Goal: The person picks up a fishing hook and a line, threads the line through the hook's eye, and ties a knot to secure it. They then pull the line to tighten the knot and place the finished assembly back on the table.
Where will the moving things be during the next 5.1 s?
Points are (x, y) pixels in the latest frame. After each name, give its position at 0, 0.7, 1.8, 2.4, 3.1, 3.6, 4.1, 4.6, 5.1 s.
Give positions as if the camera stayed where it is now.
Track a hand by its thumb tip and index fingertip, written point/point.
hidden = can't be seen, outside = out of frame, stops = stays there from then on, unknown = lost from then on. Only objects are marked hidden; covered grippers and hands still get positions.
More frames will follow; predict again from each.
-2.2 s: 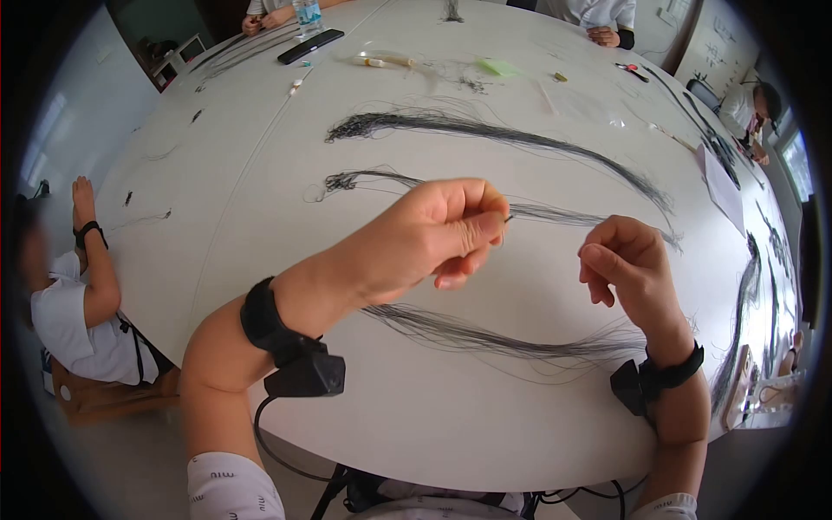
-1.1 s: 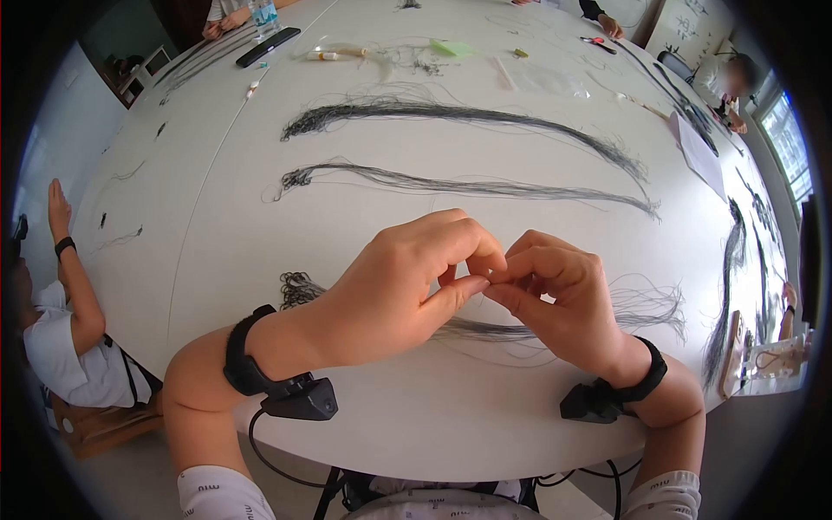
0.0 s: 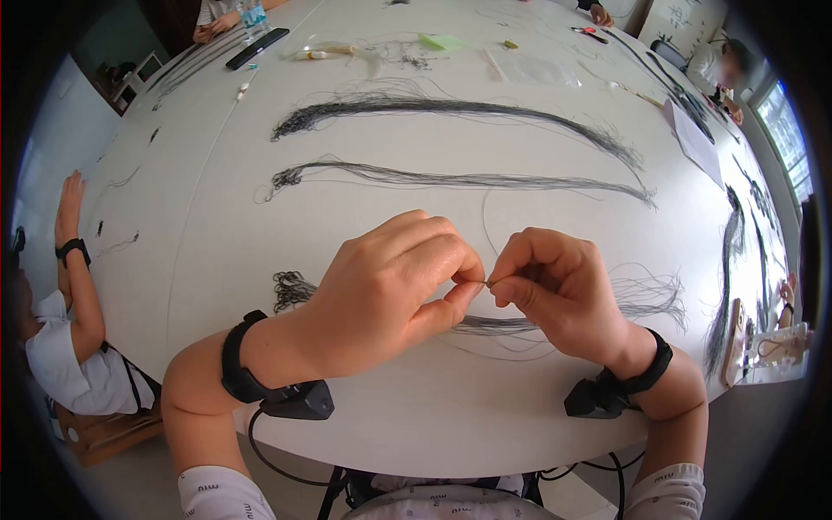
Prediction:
fishing hook with thin black line: (486, 282) (475, 267) (461, 265) (484, 278) (485, 272) (485, 273) (473, 266) (483, 271) (487, 279)
left hand: (461, 285)/(463, 280) (452, 273)/(459, 269) (450, 268)/(437, 277) (466, 279)/(468, 275) (458, 278)/(471, 270) (452, 277)/(466, 270) (442, 273)/(457, 259) (452, 282)/(464, 269) (461, 294)/(471, 276)
right hand: (501, 285)/(495, 284) (501, 279)/(498, 268) (514, 267)/(503, 256) (500, 280)/(498, 280) (505, 274)/(495, 282) (508, 275)/(503, 281) (504, 280)/(502, 285) (508, 298)/(487, 259) (513, 287)/(498, 284)

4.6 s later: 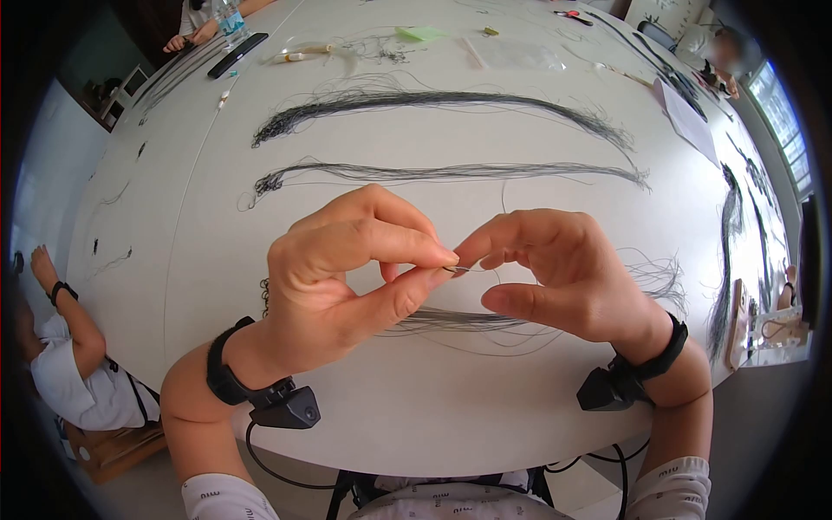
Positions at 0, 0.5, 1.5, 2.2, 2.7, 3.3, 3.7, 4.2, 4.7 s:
fishing hook with thin black line: (458, 269) (464, 277) (463, 286) (459, 293) (420, 236) (396, 212) (403, 228) (433, 263) (456, 299)
left hand: (427, 282)/(436, 269) (438, 294)/(447, 275) (460, 297)/(455, 286) (414, 297)/(434, 294) (396, 239)/(406, 237) (383, 216)/(379, 215) (388, 233)/(378, 234) (409, 268)/(408, 265) (430, 302)/(429, 300)
right hand: (489, 295)/(465, 255) (491, 285)/(477, 282) (481, 289)/(474, 282) (500, 288)/(486, 283) (685, 116)/(669, 161) (680, 122)/(683, 159) (683, 170)/(698, 200) (619, 178)/(638, 185) (472, 305)/(466, 295)

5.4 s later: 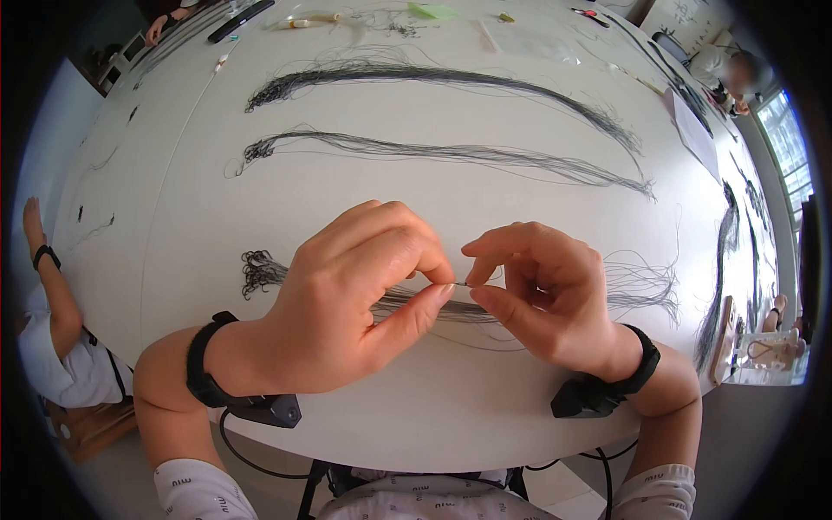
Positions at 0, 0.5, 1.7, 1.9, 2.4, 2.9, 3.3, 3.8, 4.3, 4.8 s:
fishing hook with thin black line: (460, 283) (460, 279) (461, 294) (465, 297) (472, 300) (471, 302) (471, 314) (469, 311) (307, 148) (290, 241)
left hand: (434, 288)/(432, 281) (438, 287)/(445, 272) (435, 294)/(443, 280) (438, 297)/(447, 283) (443, 306)/(457, 290) (447, 317)/(437, 305) (430, 311)/(442, 305) (417, 306)/(433, 300) (271, 158)/(254, 160) (250, 250)/(243, 246)
right hand: (486, 290)/(480, 284) (479, 284)/(474, 284) (487, 316)/(474, 297) (487, 318)/(474, 298) (489, 312)/(480, 308) (484, 310)/(476, 306) (486, 312)/(480, 308) (485, 320)/(479, 312) (625, 213)/(625, 214) (671, 263)/(673, 260)

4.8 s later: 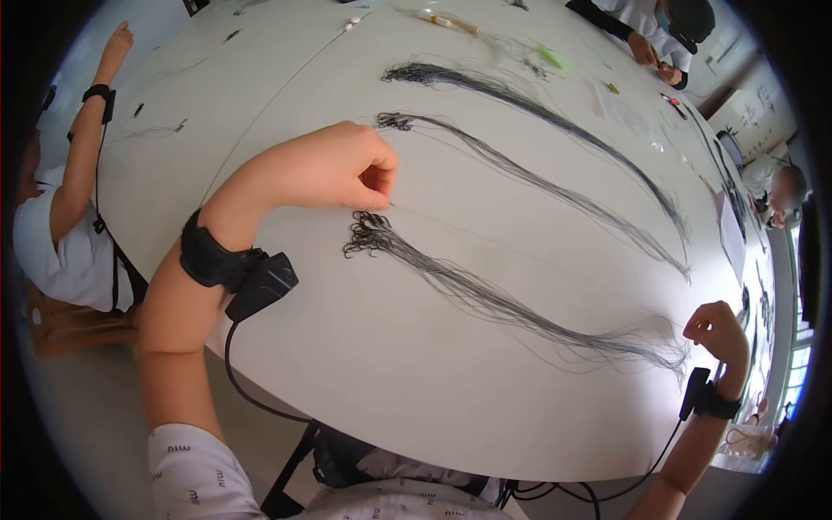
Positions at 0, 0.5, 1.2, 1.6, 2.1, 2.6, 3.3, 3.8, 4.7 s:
fishing hook with thin black line: (393, 205) (375, 212) (377, 211) (377, 211) (377, 211) (377, 211) (377, 211) (377, 211) hidden
fishing hook with thin black line: hidden hidden hidden (367, 122) (375, 117) (372, 115) (383, 119) (377, 117) (537, 260)
left hand: (381, 203)/(371, 195) (362, 218)/(362, 204) (365, 196)/(370, 189) (350, 111)/(346, 106) (369, 116)/(359, 109) (365, 110)/(360, 108) (370, 116)/(364, 111) (365, 108)/(357, 107) (513, 258)/(515, 250)
right hand: (687, 336)/(688, 334) (674, 330)/(678, 322) (637, 321)/(636, 315) (633, 292)/(633, 297) (631, 281)/(632, 290) unknown

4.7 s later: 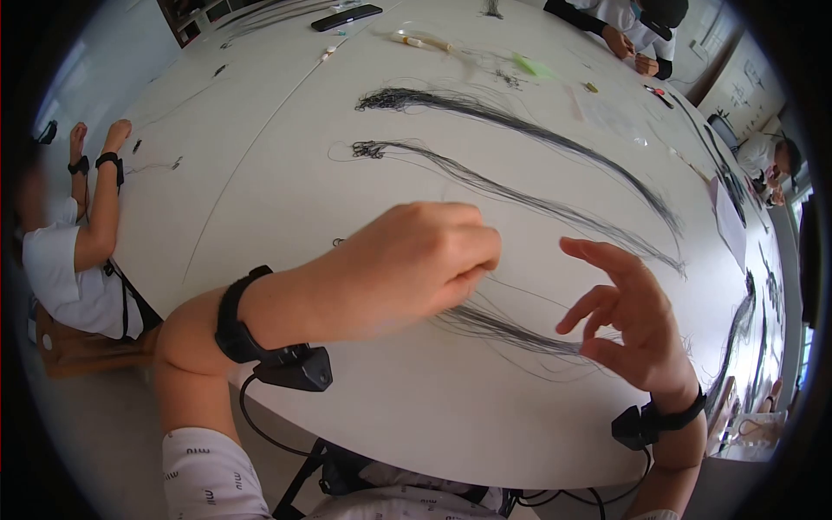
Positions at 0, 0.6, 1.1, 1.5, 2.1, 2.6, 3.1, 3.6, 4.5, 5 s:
fishing hook with thin black line: (495, 269) (450, 203) (426, 176) (445, 196) (491, 238) (525, 264) (529, 270) (531, 267) (542, 271) (547, 268)
left hand: (472, 270)/(470, 262) (442, 200)/(440, 198) (422, 176)/(415, 178) (437, 193)/(427, 193) (480, 236)/(477, 236) (519, 265)/(521, 258) (519, 268)/(522, 250) (519, 275)/(527, 263) (538, 276)/(525, 277) (533, 273)/(525, 277)
right hand: (584, 342)/(583, 250) (640, 249)/(634, 208) (724, 273)/(722, 270) (706, 334)/(704, 329) (626, 268)/(613, 248) (542, 278)/(534, 240) (544, 276)/(542, 271) (542, 280)/(538, 276) (549, 276)/(544, 279) (558, 267)/(553, 273)

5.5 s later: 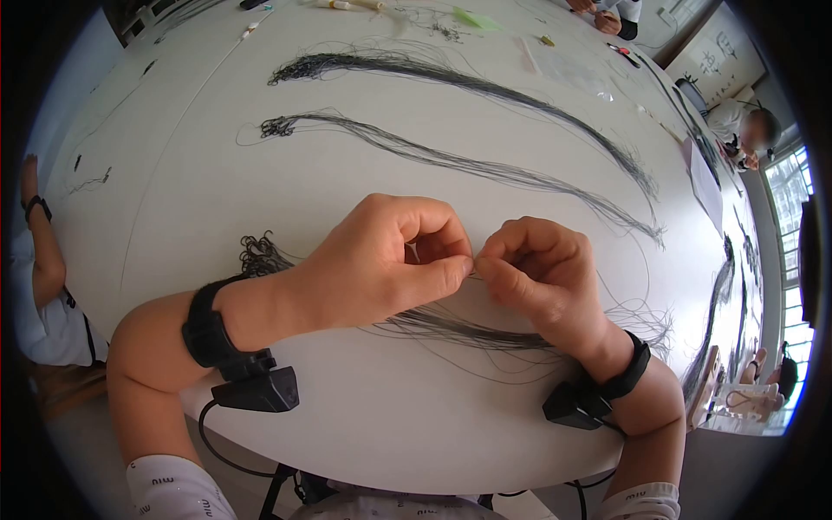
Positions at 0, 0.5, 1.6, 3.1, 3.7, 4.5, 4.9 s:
fishing hook with thin black line: (473, 272) (475, 269) (478, 265) (463, 248) (461, 237) (303, 211) (271, 235)
left hand: (464, 273)/(459, 272) (465, 274)/(448, 279) (457, 270)/(447, 270) (452, 238)/(440, 268) (459, 237)/(447, 255) (268, 221)/(263, 222) (262, 234)/(263, 227)
right hand: (487, 267)/(484, 268) (488, 266)/(483, 273) (494, 270)/(492, 275) (498, 248)/(489, 256) (529, 231)/(523, 240) (673, 316)/(674, 316) (673, 325)/(673, 316)

